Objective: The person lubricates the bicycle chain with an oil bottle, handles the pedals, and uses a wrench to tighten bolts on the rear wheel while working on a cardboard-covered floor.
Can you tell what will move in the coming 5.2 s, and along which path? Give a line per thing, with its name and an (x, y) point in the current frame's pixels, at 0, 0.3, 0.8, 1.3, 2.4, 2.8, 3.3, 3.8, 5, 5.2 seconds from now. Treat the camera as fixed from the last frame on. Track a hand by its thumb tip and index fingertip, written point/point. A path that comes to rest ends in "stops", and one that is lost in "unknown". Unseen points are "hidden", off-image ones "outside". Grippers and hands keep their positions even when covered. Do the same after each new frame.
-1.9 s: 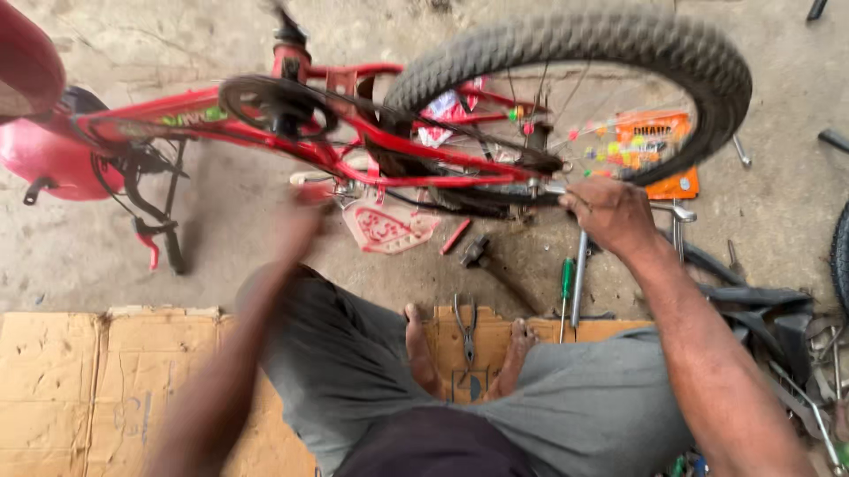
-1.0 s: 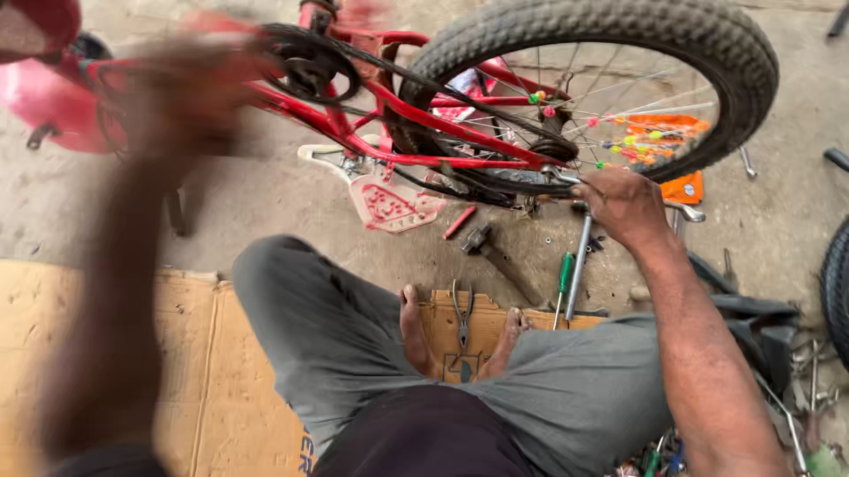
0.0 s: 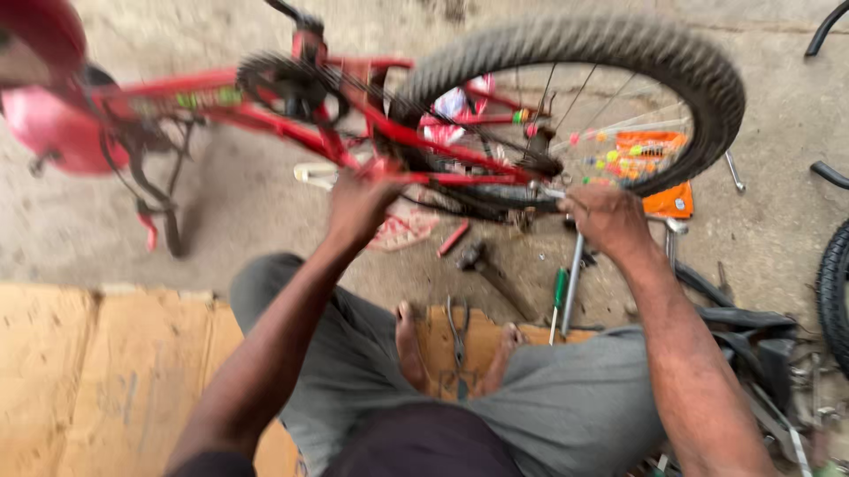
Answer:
silver ring wrench: (610, 207) (623, 214) (624, 207) (613, 206) (623, 211) (626, 211) (624, 211) (626, 214) (447, 150) (439, 97)
red bicycle pedal with crank: (378, 172) (195, 126) (308, 112) (314, 170) (400, 155) (253, 152) (362, 107) (265, 88) (213, 128) (220, 138)
left hand: (391, 162)/(378, 174) (235, 138)/(220, 135) (330, 105)/(329, 115) (338, 184)/(301, 164) (395, 156)/(387, 156) (285, 155)/(249, 141) (382, 125)/(369, 103) (283, 100)/(271, 81) (242, 148)/(208, 125) (248, 149)/(209, 125)
right hand: (565, 208)/(574, 203) (577, 209)/(584, 200) (579, 208)/(587, 201) (571, 206)/(576, 196) (580, 205)/(586, 193) (580, 208)/(586, 196) (583, 211)/(589, 200) (585, 215)/(589, 206) (445, 212)/(450, 165) (410, 156)/(430, 98)

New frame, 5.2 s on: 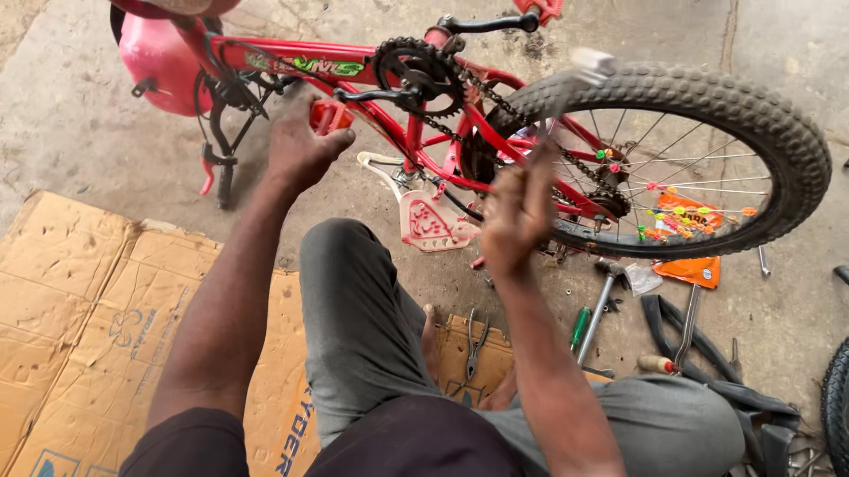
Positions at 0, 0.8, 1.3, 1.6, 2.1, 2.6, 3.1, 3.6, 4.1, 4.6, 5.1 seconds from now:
silver ring wrench: (547, 130) (502, 165) (488, 196) (483, 176) (550, 205) (612, 189) (557, 214) (651, 198) (672, 200) (612, 255) (591, 249)
red bicycle pedal with crank: (330, 119) (356, 149) (388, 173) (415, 186) (456, 204) (399, 79) (334, 132) (389, 169) (423, 183) (489, 157) (324, 122)
left hand: (352, 134)/(323, 107) (375, 165)/(350, 132) (405, 185)/(374, 155) (431, 195)/(401, 164) (477, 219)/(444, 185) (421, 81)/(391, 57) (349, 130)/(336, 116) (401, 178)/(387, 161) (431, 195)/(414, 176) (514, 169)/(493, 138) (342, 127)/(322, 114)
right hand: (509, 169)/(537, 129) (483, 204)/(487, 177) (493, 189)/(486, 186) (491, 209)/(488, 201) (553, 225)/(544, 214) (574, 236)/(567, 225) (572, 229)/(570, 227) (608, 231)/(593, 235) (616, 262)/(609, 260) (608, 284)/(611, 256) (611, 285)/(630, 262)

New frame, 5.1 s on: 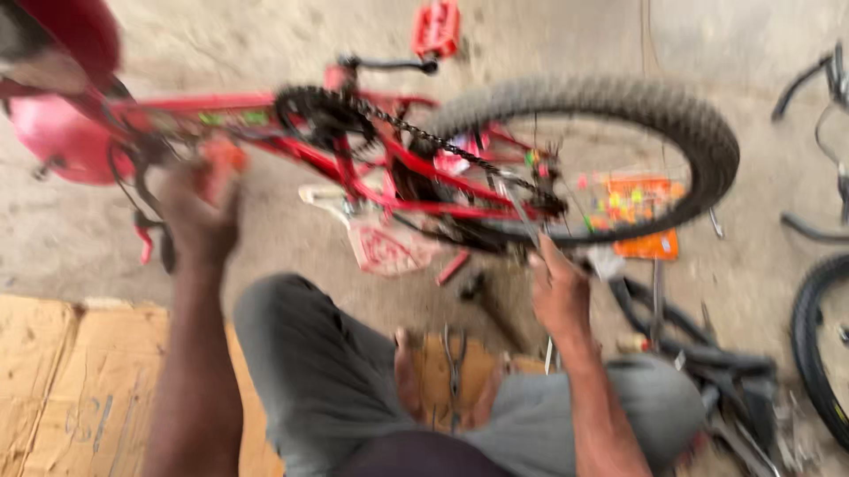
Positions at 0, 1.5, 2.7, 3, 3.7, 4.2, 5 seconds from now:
silver ring wrench: (528, 223) (595, 247) (500, 241) (389, 104) (246, 62) (332, 70) (546, 259)
red bicycle pedal with crank: (220, 166) (206, 118) (270, 157) (157, 130) (83, 107) (99, 128) (236, 152)
left hand: (240, 166)/(216, 158) (225, 133)/(198, 130) (333, 152)/(280, 141) (232, 115)/(184, 113) (190, 107)/(125, 107) (185, 125)/(131, 126) (385, 202)/(387, 183)
right hand: (554, 253)/(566, 226) (579, 262)/(580, 250) (486, 278)/(482, 256) (410, 177)/(409, 122) (274, 48)/(251, 44) (378, 106)/(351, 73) (551, 270)/(556, 260)

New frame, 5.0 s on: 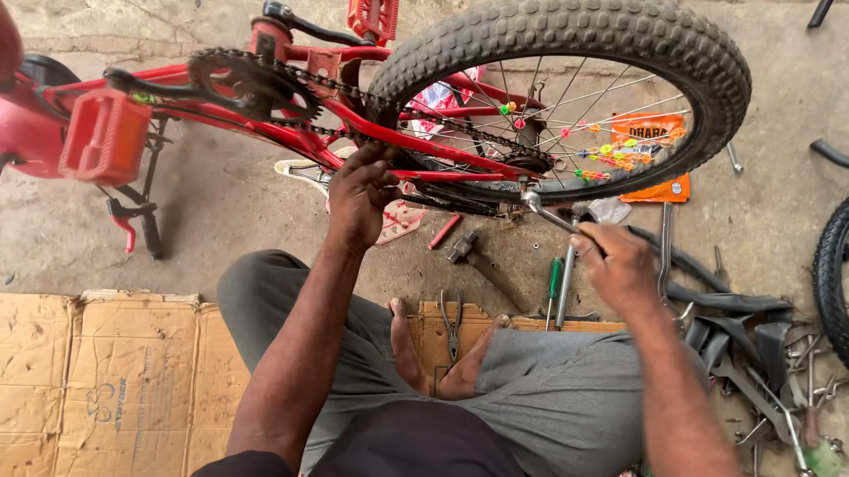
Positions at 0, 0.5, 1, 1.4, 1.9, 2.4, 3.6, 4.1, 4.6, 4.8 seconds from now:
silver ring wrench: (568, 227) (555, 215) (573, 225) (564, 232) (499, 240) (607, 215) (589, 217) (594, 223) (603, 214) (605, 218)
red bicycle: (358, 126) (347, 141) (335, 155) (339, 150) (357, 170) (357, 166) (343, 138) stops
red bicycle pedal with crank: (106, 136) (106, 136) (106, 136) (106, 136) (106, 136) (106, 136) (106, 136) (162, 158) (125, 139) (137, 154)
left hand: (380, 167)/(382, 145) (392, 31)/(399, 41) (387, 109)/(412, 88) (409, 80)/(419, 70) (405, 106)/(414, 86) (423, 85)/(434, 83) (386, 6)/outside (220, 170)/(175, 165) (172, 94)/(200, 109) (204, 144)/(179, 148)
right hand: (573, 240)/(580, 228) (565, 223)/(568, 213) (602, 237)/(615, 232) (597, 243)/(606, 239) (443, 241)/(450, 237) (549, 236)/(550, 234) (547, 219)/(581, 224) (551, 223)/(577, 224) (560, 213)/(580, 214) (559, 216)/(583, 220)

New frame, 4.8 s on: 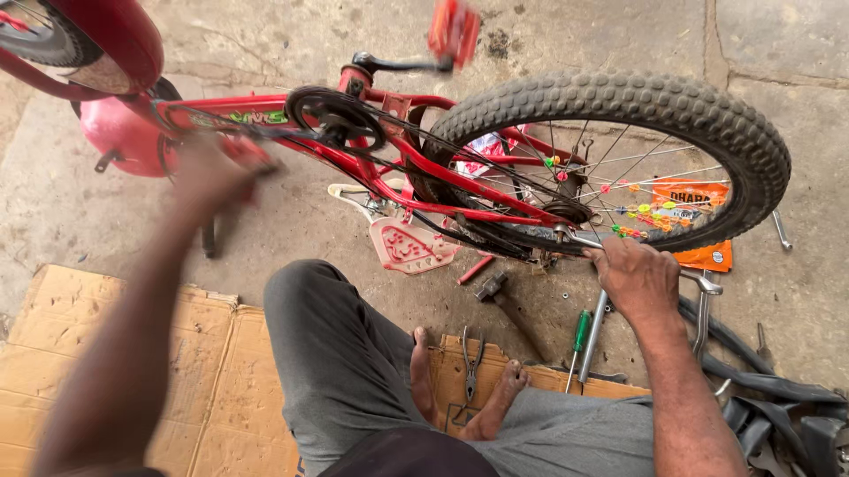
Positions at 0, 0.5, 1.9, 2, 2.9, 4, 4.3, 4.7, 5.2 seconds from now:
silver ring wrench: (634, 260) (637, 262) (621, 248) (617, 248) (619, 247) (460, 227) (482, 247) (505, 248) (499, 259)
red bicycle: (411, 156) (411, 156) (411, 156) (411, 156) (408, 176) (391, 178) (392, 183) (401, 175) (399, 176)
red bicycle pedal with crank: (241, 166) (232, 132) (382, 228) stops
left hand: (283, 164)/(260, 167) (265, 118)/(269, 139) (407, 221)/(429, 217) (401, 220)/(420, 214) (449, 132)/(436, 125) (452, 141)/(445, 134) (453, 139)/(449, 133) (455, 141)/(454, 136) (462, 132)/(464, 130)
right hand: (589, 255)/(612, 260) (593, 260)/(617, 265) (587, 250)/(604, 243) (596, 254)/(616, 249) (649, 257)/(658, 244) (393, 235)/(394, 220) (425, 264)/(419, 257) (471, 261)/(468, 275) (475, 263)/(477, 261)

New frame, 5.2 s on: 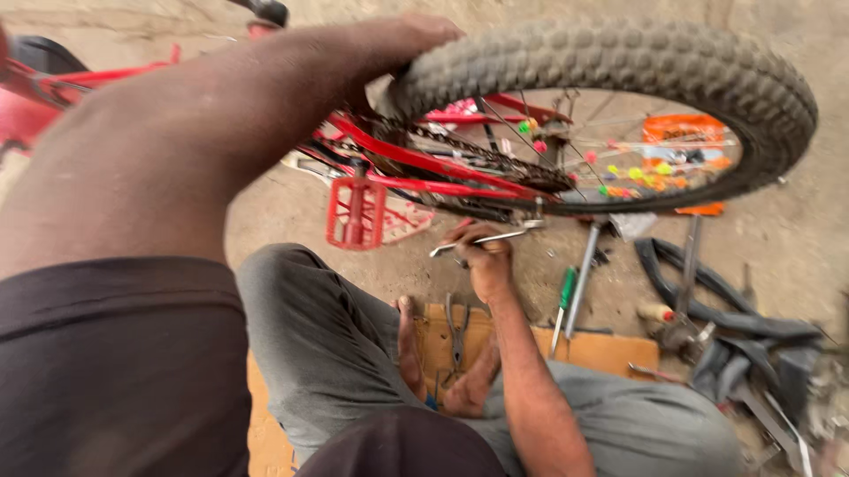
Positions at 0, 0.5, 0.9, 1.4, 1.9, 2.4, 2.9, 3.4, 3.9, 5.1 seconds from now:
silver ring wrench: (488, 238) (506, 243) (561, 226) (522, 219) (561, 212) (579, 221) (613, 228) (554, 250) (639, 228) (620, 241)
red bicycle: (374, 148) (375, 157) (377, 160) (397, 169) (392, 173) (375, 156) (378, 156) (375, 157) (378, 156) (364, 168)
left hand: (447, 92)/(448, 88) (451, 87)/(457, 84) (446, 83)/(455, 82) (465, 87)/(467, 92) (454, 86)/(467, 84) (441, 77)/(461, 72) (440, 75)/(458, 66) (442, 77)/(460, 74) (435, 88)/(469, 67) (404, 137)/(443, 73)
right hand: (462, 244)/(464, 241) (556, 256)/(505, 230) (573, 243)/(538, 216) (578, 252)/(526, 212) (590, 241)/(565, 202) (589, 241)/(556, 215) (642, 245)/(638, 234) (561, 242)/(550, 256) (599, 232)/(626, 237) (573, 235)/(606, 241)

